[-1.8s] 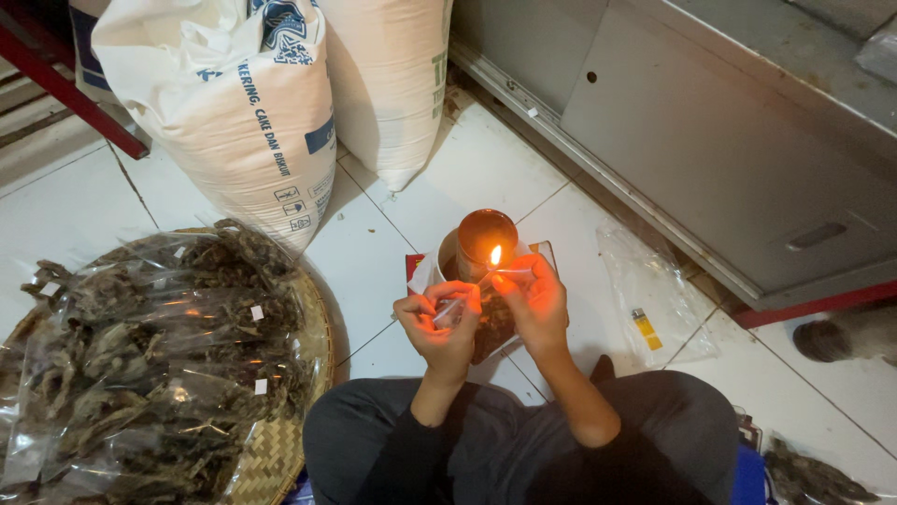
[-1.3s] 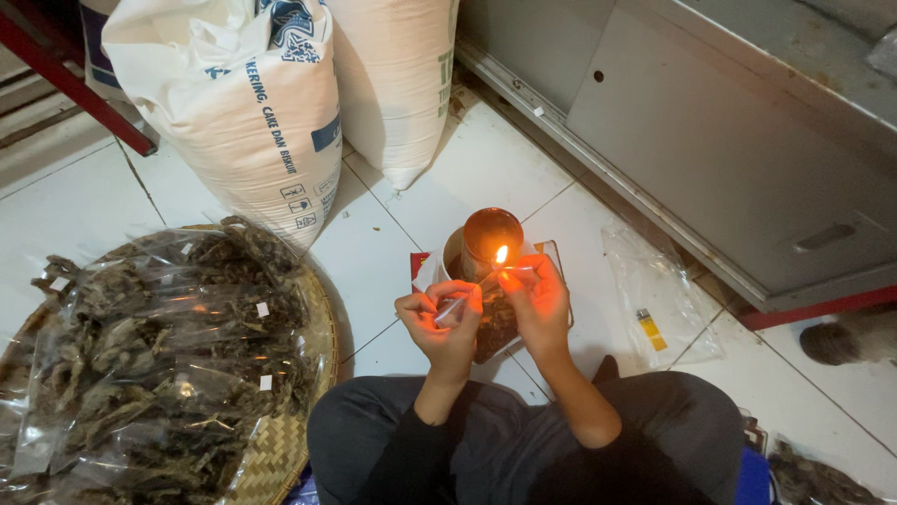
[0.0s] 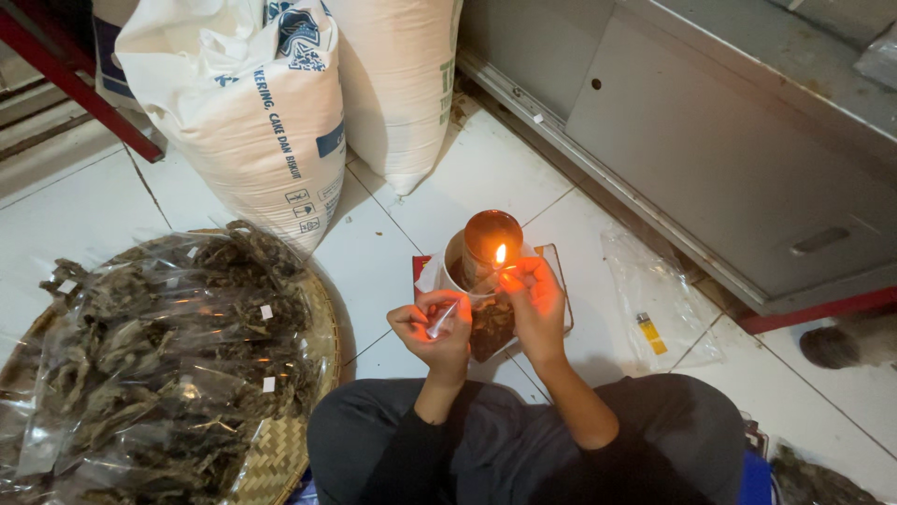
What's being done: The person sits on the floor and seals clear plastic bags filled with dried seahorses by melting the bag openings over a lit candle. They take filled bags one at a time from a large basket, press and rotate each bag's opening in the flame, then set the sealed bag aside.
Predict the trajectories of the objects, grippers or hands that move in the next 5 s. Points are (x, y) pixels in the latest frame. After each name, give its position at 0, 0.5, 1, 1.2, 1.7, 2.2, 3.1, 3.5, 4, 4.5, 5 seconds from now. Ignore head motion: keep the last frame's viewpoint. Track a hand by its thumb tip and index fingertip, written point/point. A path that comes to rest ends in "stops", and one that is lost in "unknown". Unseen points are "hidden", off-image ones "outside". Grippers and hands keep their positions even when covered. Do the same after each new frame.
clear plastic bag of dried seahorses: (492, 321) (493, 321) (490, 322) (489, 320) (489, 319) (506, 330) (516, 319) (516, 314) (514, 316) (518, 312) (519, 311)
left hand: (465, 302)/(423, 314) (465, 306)/(423, 318) (459, 304)/(418, 319) (458, 303)/(417, 318) (454, 301)/(416, 317) (503, 324)/(469, 330) (484, 296)/(463, 283) (482, 292)/(480, 292) (479, 290)/(476, 291) (488, 288)/(482, 289) (487, 290)/(486, 289)
right hand: (508, 275)/(509, 271) (511, 276)/(511, 271) (508, 274)/(507, 271) (508, 271)/(508, 267) (506, 271)/(508, 274) (517, 324)/(517, 302) (537, 283)/(534, 287) (541, 272)/(536, 278) (537, 272)/(531, 276) (548, 271)/(543, 276) (555, 272)/(550, 277)

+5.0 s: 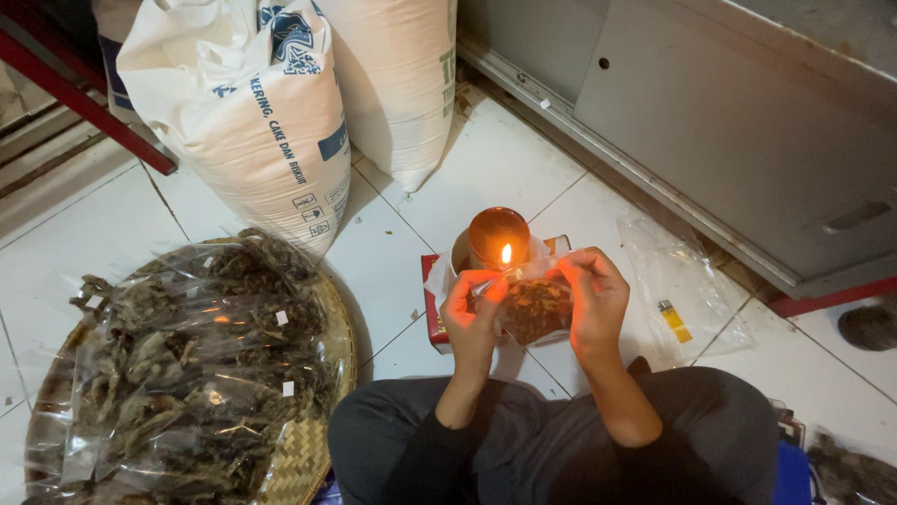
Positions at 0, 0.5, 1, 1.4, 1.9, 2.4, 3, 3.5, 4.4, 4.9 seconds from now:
clear plastic bag of dried seahorses: (534, 304) (535, 304) (538, 303) (540, 302) (541, 300) (543, 302) (545, 303) (545, 302) (543, 333) (850, 318)
left hand: (500, 285)/(499, 284) (501, 284)/(498, 281) (499, 284)/(494, 280) (501, 284)/(493, 280) (501, 283)/(496, 281) (502, 285)/(501, 282) (508, 285)/(509, 281) (504, 285)/(505, 285) (519, 316)/(512, 311) (196, 342)/(126, 376)
right hand: (569, 263)/(564, 268) (574, 263)/(571, 269) (582, 264)/(581, 269) (590, 264)/(589, 269) (594, 266)/(595, 268) (602, 265)/(599, 271) (608, 269)/(608, 269) (604, 269)/(603, 276) (572, 313)/(570, 302) (889, 335)/(872, 336)

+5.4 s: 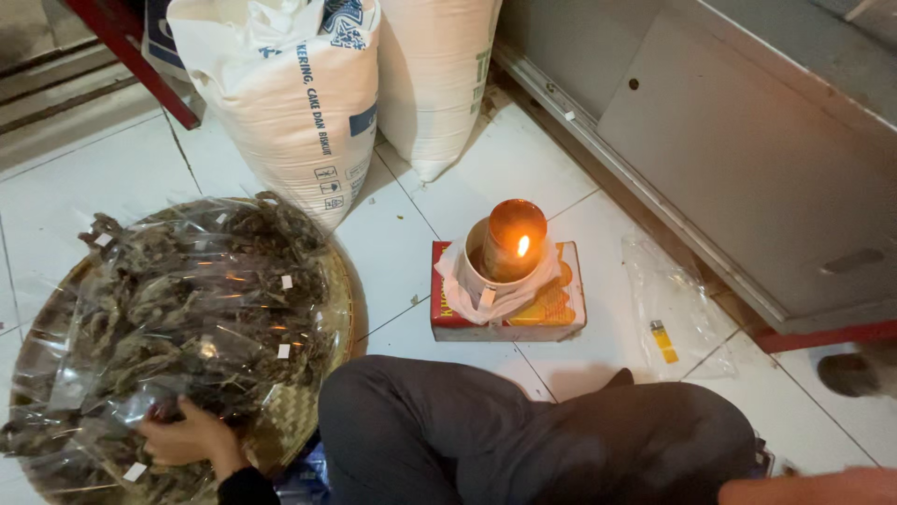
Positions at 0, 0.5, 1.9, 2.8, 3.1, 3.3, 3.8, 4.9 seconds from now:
clear plastic bag of dried seahorses: (175, 390) (198, 359) (552, 318) (512, 364) (525, 383) (521, 381) (519, 355) (515, 355)
left hand: (170, 381)/(141, 392) (192, 361)/(175, 401) (545, 369)/(530, 293) (484, 310)/(501, 309) (479, 316)/(507, 310) (466, 305)/(490, 312) (465, 311)/(490, 315) (507, 309)/(508, 299)
right hand: (815, 417)/(807, 418) (633, 339)/(638, 328) (559, 327)/(579, 263) (565, 322)/(540, 315) (585, 318)/(569, 305) (578, 311)/(560, 311) (537, 313)/(556, 302) (548, 309)/(535, 289)

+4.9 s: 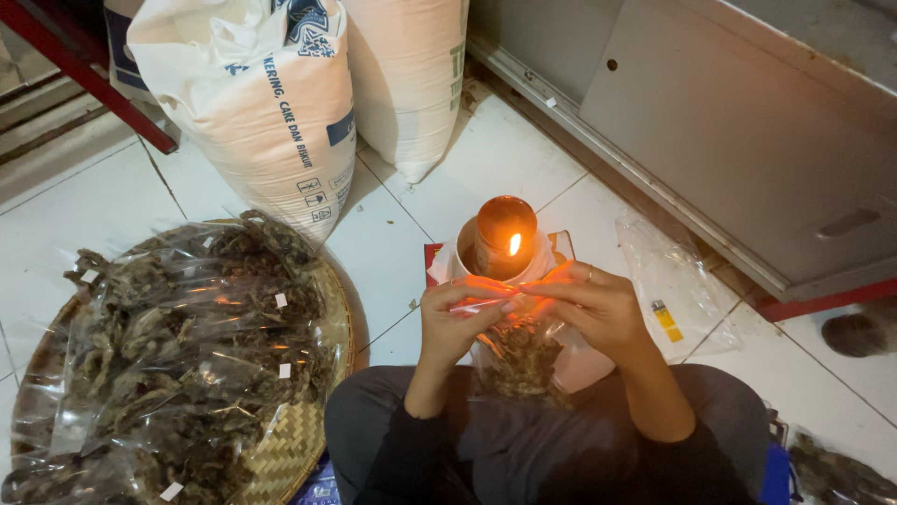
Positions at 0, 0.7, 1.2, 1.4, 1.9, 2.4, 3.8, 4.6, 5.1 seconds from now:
clear plastic bag of dried seahorses: (519, 351) (520, 341) (516, 331) (516, 332) (511, 327) (508, 323) (500, 318) stops
left hand: (506, 305)/(506, 295) (507, 278)/(502, 273) (503, 274)/(495, 269) (502, 274)/(494, 268) (498, 275)/(493, 272) (496, 279)/(487, 276) (480, 280)/(474, 280) (475, 289)/(468, 288) (467, 287)/(464, 289)
right hand: (546, 301)/(531, 283) (529, 278)/(530, 268) (523, 269)/(532, 265) (523, 270)/(532, 266) (522, 272)/(533, 260) (520, 266)/(525, 259) (514, 258)/(529, 256) (516, 263)/(523, 260) (515, 261)/(518, 261)

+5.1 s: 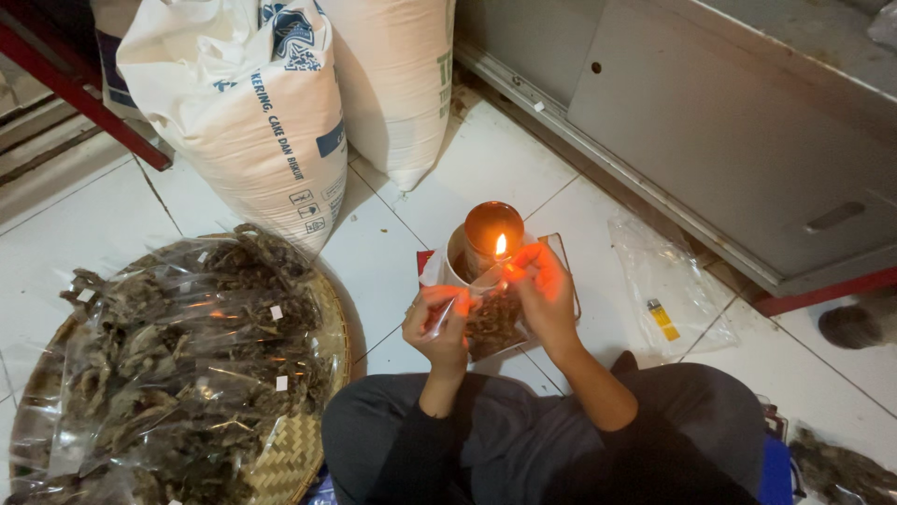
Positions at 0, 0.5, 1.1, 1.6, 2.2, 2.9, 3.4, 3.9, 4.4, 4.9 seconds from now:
clear plastic bag of dried seahorses: (492, 318) (491, 316) (497, 318) (514, 322) (525, 305) (533, 305) (538, 305) (542, 304) (541, 310) (542, 315)
left hand: (462, 293)/(460, 295) (457, 295)/(453, 300) (469, 297)/(463, 299) (486, 310)/(481, 304) (491, 284)/(489, 282) stops
right hand: (509, 265)/(512, 265) (506, 266)/(510, 265) (525, 263)/(540, 250) (570, 284)/(560, 275) (540, 267)/(539, 274) (550, 263)/(548, 268) (560, 260)/(554, 265) (568, 268)/(564, 273) (570, 279)/(571, 283) (575, 293)/(579, 291)

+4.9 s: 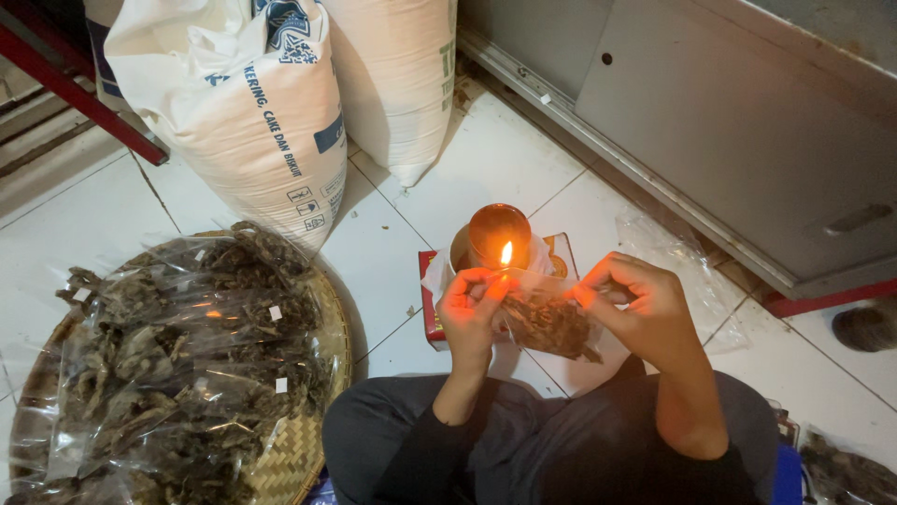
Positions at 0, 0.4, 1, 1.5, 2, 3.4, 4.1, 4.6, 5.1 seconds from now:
clear plastic bag of dried seahorses: (547, 316) (543, 318) (542, 320) (543, 322) (543, 323) (764, 354) hidden hidden hidden
clear plastic bag of dried seahorses: (245, 389) (245, 389) (245, 389) (245, 389) (245, 389) (245, 389) (250, 373) (239, 360) (495, 341)
left hand: (499, 285)/(495, 279) (498, 281)/(497, 277) (497, 283)/(497, 278) (499, 284)/(502, 279) (498, 284)/(503, 279) (214, 329)/(178, 349) (203, 362)/(190, 365) (197, 370)/(172, 348) (524, 365)/(499, 333)
right hand: (581, 294)/(585, 291) (579, 299)/(588, 297) (588, 313)/(594, 308) (596, 321)/(599, 316) (599, 323)/(602, 317) (656, 348)/(651, 344) (730, 359)/(740, 352) (746, 306)/(782, 289) (513, 388)/(494, 293)

